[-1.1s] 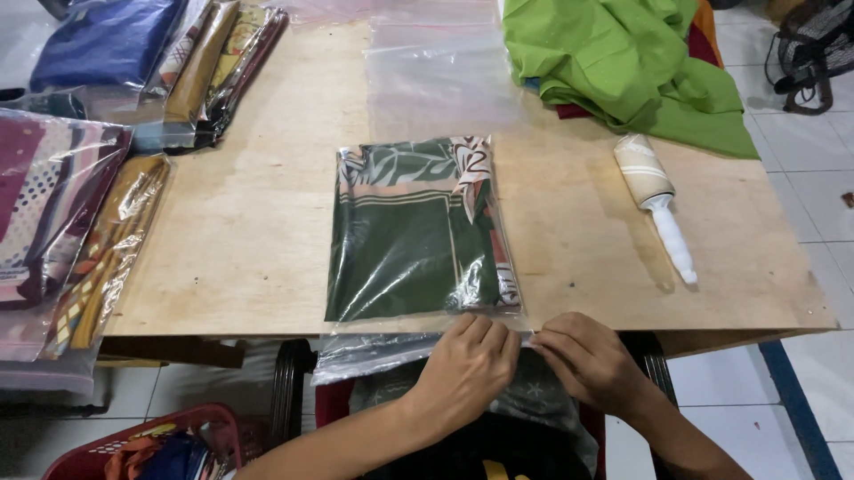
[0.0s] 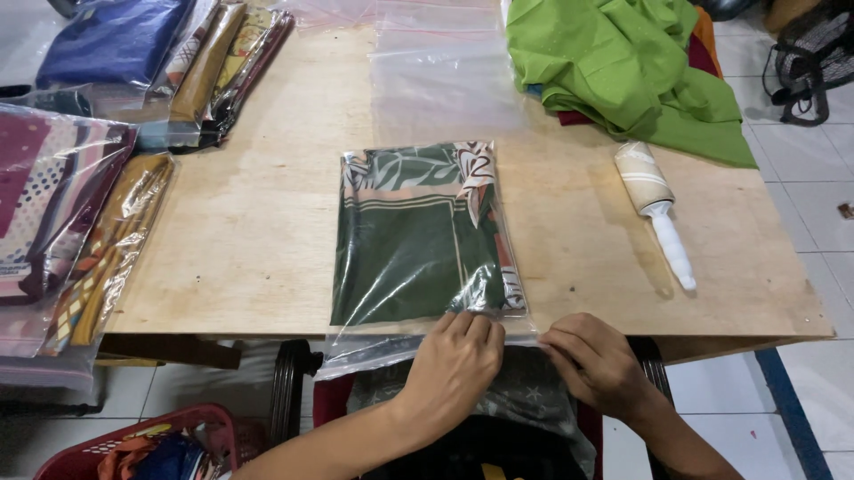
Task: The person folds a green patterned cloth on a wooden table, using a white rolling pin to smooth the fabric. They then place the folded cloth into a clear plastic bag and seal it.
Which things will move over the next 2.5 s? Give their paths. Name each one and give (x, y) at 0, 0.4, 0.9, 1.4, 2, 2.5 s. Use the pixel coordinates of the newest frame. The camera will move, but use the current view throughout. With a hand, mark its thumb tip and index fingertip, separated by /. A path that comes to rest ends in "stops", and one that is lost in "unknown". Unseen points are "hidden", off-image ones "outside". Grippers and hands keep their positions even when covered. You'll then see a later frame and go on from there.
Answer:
left hand: (479, 338)/(484, 349) (471, 333)/(476, 344) (465, 332)/(472, 340) (450, 327)/(462, 328) (442, 333)/(455, 333) (425, 339)/(446, 339)
right hand: (541, 345)/(543, 338) (545, 342)/(547, 337) (549, 341)/(551, 337) (554, 339)/(555, 334) stops

